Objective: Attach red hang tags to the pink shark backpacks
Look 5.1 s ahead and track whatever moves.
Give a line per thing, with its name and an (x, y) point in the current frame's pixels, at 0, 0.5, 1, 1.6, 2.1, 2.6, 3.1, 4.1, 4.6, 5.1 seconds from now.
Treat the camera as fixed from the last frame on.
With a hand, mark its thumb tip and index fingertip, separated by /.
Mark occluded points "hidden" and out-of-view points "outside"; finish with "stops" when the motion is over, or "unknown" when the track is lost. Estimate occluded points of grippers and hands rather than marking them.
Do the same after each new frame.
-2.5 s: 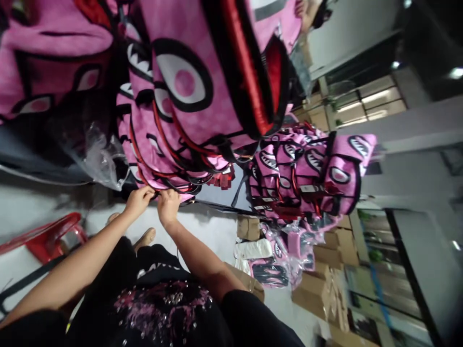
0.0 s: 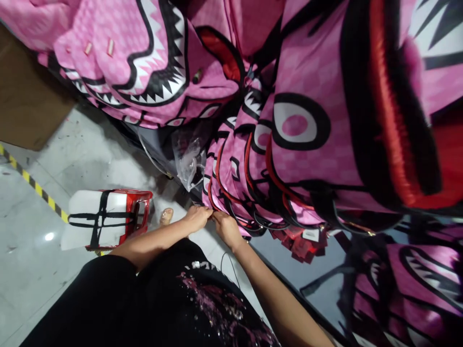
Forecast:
left hand: (205, 216)/(209, 217) (204, 216)/(209, 216) (207, 216)/(210, 216) (208, 220)/(206, 217) (209, 215)/(210, 215) (209, 214)/(209, 214) (211, 214)/(209, 215) (291, 254)/(286, 257) (339, 212)/(336, 208) (339, 210)/(330, 208)
right hand: (217, 219)/(210, 221) (214, 216)/(212, 214) (216, 218)/(216, 215) (214, 219)/(213, 215) (217, 219)/(216, 212) (216, 218)/(216, 210) (218, 217)/(219, 210) (341, 213)/(341, 215) (341, 220)/(335, 221) (357, 241)/(351, 236)

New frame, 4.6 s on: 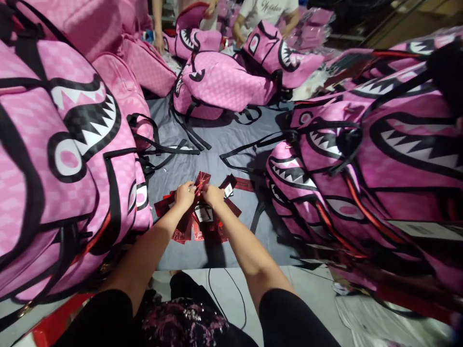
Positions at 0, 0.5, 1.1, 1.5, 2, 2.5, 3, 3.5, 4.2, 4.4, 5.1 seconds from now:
red hang tag with string: hidden (204, 212) (199, 251) (58, 330) (66, 307) (72, 292) (76, 281) (42, 316) (55, 301) (57, 301) (69, 296)
left hand: (194, 187)/(194, 184) (202, 180)/(200, 181) (200, 236)/(204, 232) (46, 326)/(58, 322) (26, 301)/(40, 290) (50, 277)/(64, 272) (66, 277)/(74, 275) (42, 296)/(48, 283) (57, 288)/(67, 284) (63, 286)/(70, 285) (66, 288)/(75, 287)
right hand: (203, 190)/(205, 192) (213, 202)/(211, 199) (200, 248)/(201, 255) (67, 333)/(77, 319) (74, 290)/(84, 269) (74, 283)/(82, 267) (79, 278)/(91, 274) (67, 296)/(69, 302) (35, 308)/(62, 296) (36, 305)/(62, 296) (64, 279)/(73, 280)

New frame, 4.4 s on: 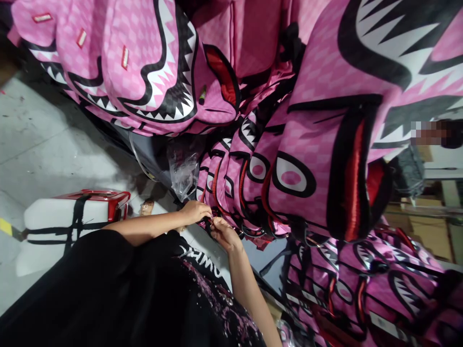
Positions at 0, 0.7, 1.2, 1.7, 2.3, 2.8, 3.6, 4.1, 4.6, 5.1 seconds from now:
right hand: (215, 220)/(216, 223) (213, 211)/(214, 214) (211, 212)/(211, 215) (212, 215)/(211, 217) (213, 214)/(212, 218) (214, 212)/(212, 216) (215, 212)/(214, 216) (216, 213)/(214, 217) (212, 211)/(213, 214) (212, 209)/(211, 213)

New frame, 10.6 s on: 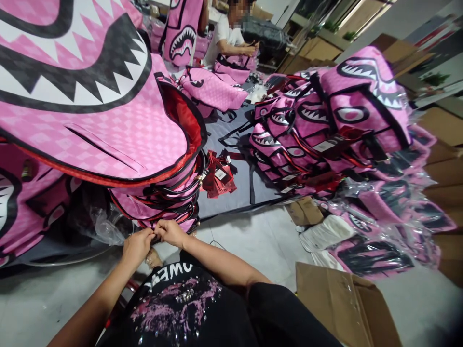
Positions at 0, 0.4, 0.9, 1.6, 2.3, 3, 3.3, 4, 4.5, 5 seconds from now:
red hang tag with string: hidden hidden (221, 163) (251, 173) (211, 193) (161, 218) (161, 221) (167, 222) (150, 247) (161, 223)
left hand: (152, 235)/(154, 236) (175, 232)/(179, 229) (223, 161)/(219, 157) (235, 155)/(227, 150) (129, 232)/(135, 225) (149, 222)/(157, 218) (142, 225)/(151, 219) (153, 225)/(159, 220) (149, 224)/(154, 223) (159, 218)/(161, 218)
right hand: (156, 232)/(155, 234) (212, 187)/(209, 189) (223, 159)/(221, 161) (251, 167)/(249, 170) (165, 223)/(160, 213) (165, 218)/(167, 214) (165, 219)/(166, 213) (174, 220)/(178, 226) (160, 218)/(162, 216) (164, 217)/(161, 216)

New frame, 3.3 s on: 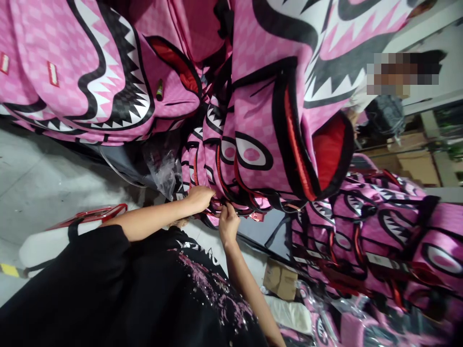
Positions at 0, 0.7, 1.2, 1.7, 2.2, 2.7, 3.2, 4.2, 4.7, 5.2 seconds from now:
red hang tag with string: (218, 205) (223, 210) (201, 218) (223, 208) (224, 209) (223, 208) (222, 207) (228, 209) (231, 209) (233, 209)
left hand: (205, 197)/(211, 198) (214, 205)/(218, 203) (212, 202)/(215, 203) (223, 203)/(224, 205) (220, 207)/(220, 208) (219, 205)/(218, 205) (217, 205)/(216, 208) (223, 209)/(223, 207) (226, 208)/(225, 207) (226, 207)/(225, 207)
right hand: (225, 207)/(222, 202) (228, 214)/(226, 219) (229, 206)/(225, 204) (231, 208)/(224, 203) (228, 208)/(223, 210) (225, 207)/(220, 212) (226, 207)/(222, 210) (230, 207)/(230, 208) (233, 208)/(233, 209) (235, 208)/(234, 209)

